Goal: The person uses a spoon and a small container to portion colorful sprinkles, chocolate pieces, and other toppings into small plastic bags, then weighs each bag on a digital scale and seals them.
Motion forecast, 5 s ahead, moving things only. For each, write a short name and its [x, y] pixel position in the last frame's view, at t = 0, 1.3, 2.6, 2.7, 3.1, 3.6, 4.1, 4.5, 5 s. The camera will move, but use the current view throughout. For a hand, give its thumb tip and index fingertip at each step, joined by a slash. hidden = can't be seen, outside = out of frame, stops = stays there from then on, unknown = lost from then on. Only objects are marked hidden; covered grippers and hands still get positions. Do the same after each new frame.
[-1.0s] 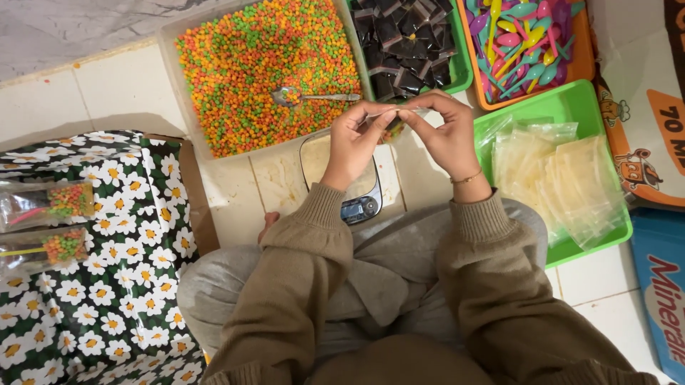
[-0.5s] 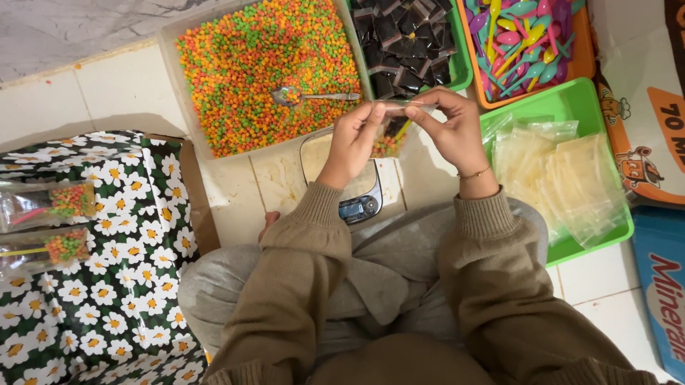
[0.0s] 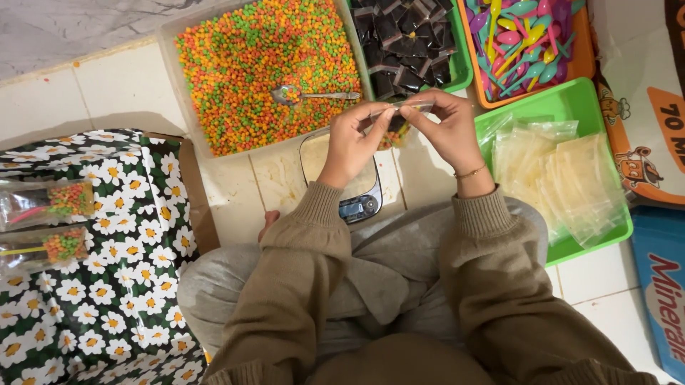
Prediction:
clear plastic bag of sprinkles with yellow spoon: [396, 125] [398, 119] [247, 61] [165, 91] [43, 234] [61, 212] [55, 214] stops
left hand: [390, 112]/[394, 109] [391, 109]/[389, 103] [204, 114]/[192, 99] [139, 157]/[114, 145] [14, 268]/[5, 265] [74, 232]/[28, 238] [74, 232]/[23, 251] [79, 231]/[46, 251] [70, 236]/[38, 245]
right hand: [400, 113]/[405, 105] [408, 108]/[414, 100] [494, 152]/[497, 139] [511, 158]/[515, 147] [511, 154]/[512, 141] [510, 154]/[510, 142] [511, 153]/[510, 141] [511, 156]/[509, 141] [506, 157]/[503, 143]

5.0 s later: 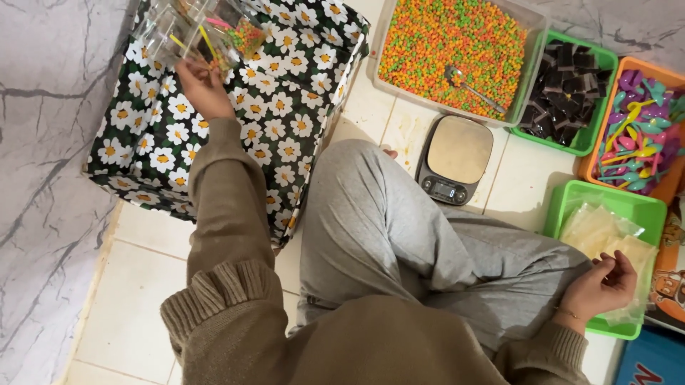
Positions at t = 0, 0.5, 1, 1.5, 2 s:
clear plastic bag of sprinkles with yellow spoon: [200, 44] [195, 45] [216, 36] stops
left hand: [214, 70]/[194, 55] [229, 77]/[205, 77] [236, 69]/[226, 72] [426, 104]/[416, 102] [428, 115]/[425, 109]
right hand: [609, 263]/[615, 251] [608, 261]/[615, 250] [611, 259]/[616, 251] [640, 312]/[648, 307] [630, 332]/[647, 346]

